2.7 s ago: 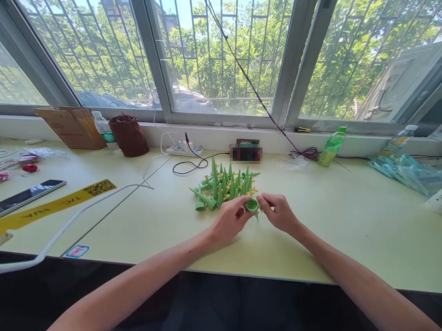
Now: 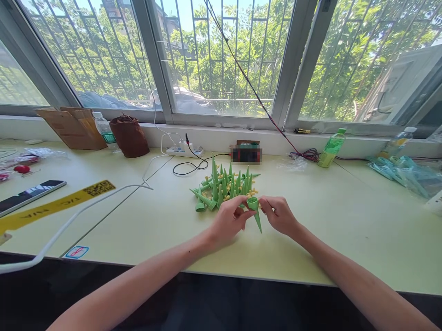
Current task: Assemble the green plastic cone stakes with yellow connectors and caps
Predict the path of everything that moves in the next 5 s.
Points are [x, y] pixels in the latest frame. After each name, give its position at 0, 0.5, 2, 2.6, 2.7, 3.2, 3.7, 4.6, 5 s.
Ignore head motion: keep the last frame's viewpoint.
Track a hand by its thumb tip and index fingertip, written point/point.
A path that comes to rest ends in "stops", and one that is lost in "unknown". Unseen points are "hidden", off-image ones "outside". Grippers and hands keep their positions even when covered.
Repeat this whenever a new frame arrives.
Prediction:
green plastic cone: [254, 208] [255, 207] [259, 198] [255, 206] [256, 205] [257, 199] [253, 203] stops
left hand: [256, 212]/[252, 207] [252, 211]/[256, 205] [253, 201]/[251, 220] [260, 212]/[256, 212] [259, 212]/[257, 209] [250, 196]/[256, 218] [260, 213]/[254, 214] [258, 214]/[260, 215] [255, 219]/[257, 221]
right hand: [260, 199]/[269, 214] [260, 198]/[270, 214] [268, 194]/[270, 209] [262, 199]/[269, 215] [262, 199]/[269, 216] [265, 196]/[266, 209] [260, 200]/[268, 214] [252, 211]/[266, 219] [251, 214]/[264, 223]

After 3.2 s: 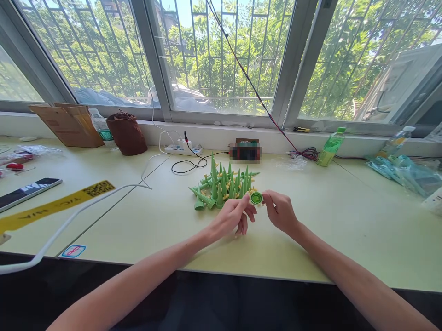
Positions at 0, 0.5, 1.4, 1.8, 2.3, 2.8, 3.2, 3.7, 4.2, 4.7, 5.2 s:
green plastic cone: [256, 198] [252, 202] [251, 201] [252, 203] [249, 202] [251, 206] [251, 205] [247, 203] [245, 198] stops
thin yellow connector: hidden hidden hidden [263, 216] [259, 207] [257, 210] [256, 212] [254, 209] [255, 202] stops
left hand: [250, 195]/[255, 217] [259, 212]/[253, 213] [258, 212]/[259, 214] [255, 218]/[256, 220] [257, 213]/[248, 216] [254, 217]/[252, 209] [251, 213]/[251, 212] [249, 212]/[246, 212] [250, 206]/[243, 207] stops
right hand: [264, 195]/[265, 208] [259, 199]/[267, 213] [251, 210]/[265, 218] [250, 212]/[263, 221] [260, 195]/[265, 209] [260, 203]/[259, 204] [261, 200]/[260, 205] [260, 204]/[259, 205] [265, 190]/[264, 193] [265, 192]/[264, 195] [259, 196]/[258, 198]

